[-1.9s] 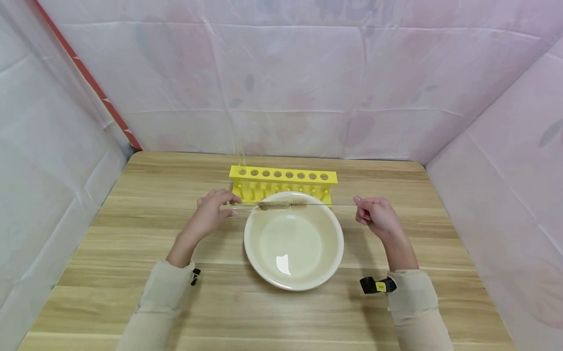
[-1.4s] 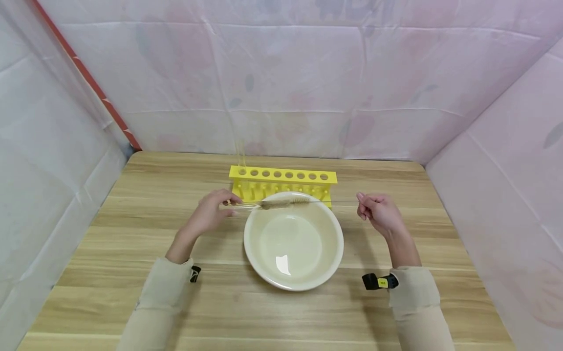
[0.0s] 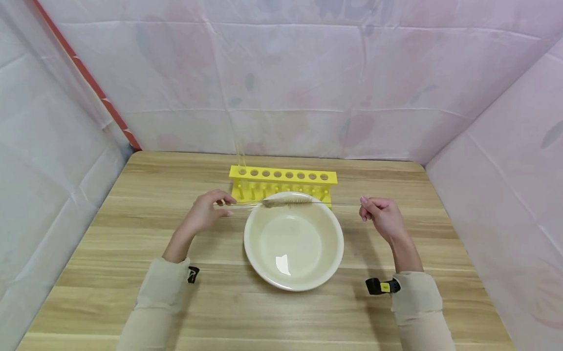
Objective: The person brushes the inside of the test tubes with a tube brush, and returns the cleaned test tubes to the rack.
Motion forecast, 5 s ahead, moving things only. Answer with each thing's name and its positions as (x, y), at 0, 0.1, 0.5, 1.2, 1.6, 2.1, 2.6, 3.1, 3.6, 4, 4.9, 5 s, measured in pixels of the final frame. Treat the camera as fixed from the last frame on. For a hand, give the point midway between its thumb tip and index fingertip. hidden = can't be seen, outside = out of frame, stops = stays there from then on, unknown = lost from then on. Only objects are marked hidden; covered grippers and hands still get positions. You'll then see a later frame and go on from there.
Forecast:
clear glass test tube: (245, 206) (245, 205) (245, 208) (226, 204) (226, 206) (239, 207) (241, 207) (242, 208) (243, 208) stops
wire tube brush with brown bristles: (315, 202) (315, 202) (320, 203) (335, 198) (335, 202) (327, 202) (329, 202) (326, 202) (326, 203) (326, 203) (318, 202) (317, 201)
left hand: (240, 209) (239, 209) (242, 211) (218, 209) (217, 211) (231, 213) (233, 214) (234, 215) (236, 215) (236, 216) (241, 213) (241, 212)
right hand: (373, 209) (373, 209) (381, 202) (396, 207) (398, 211) (390, 209) (392, 207) (387, 209) (389, 207) (390, 207) (378, 205) (378, 205)

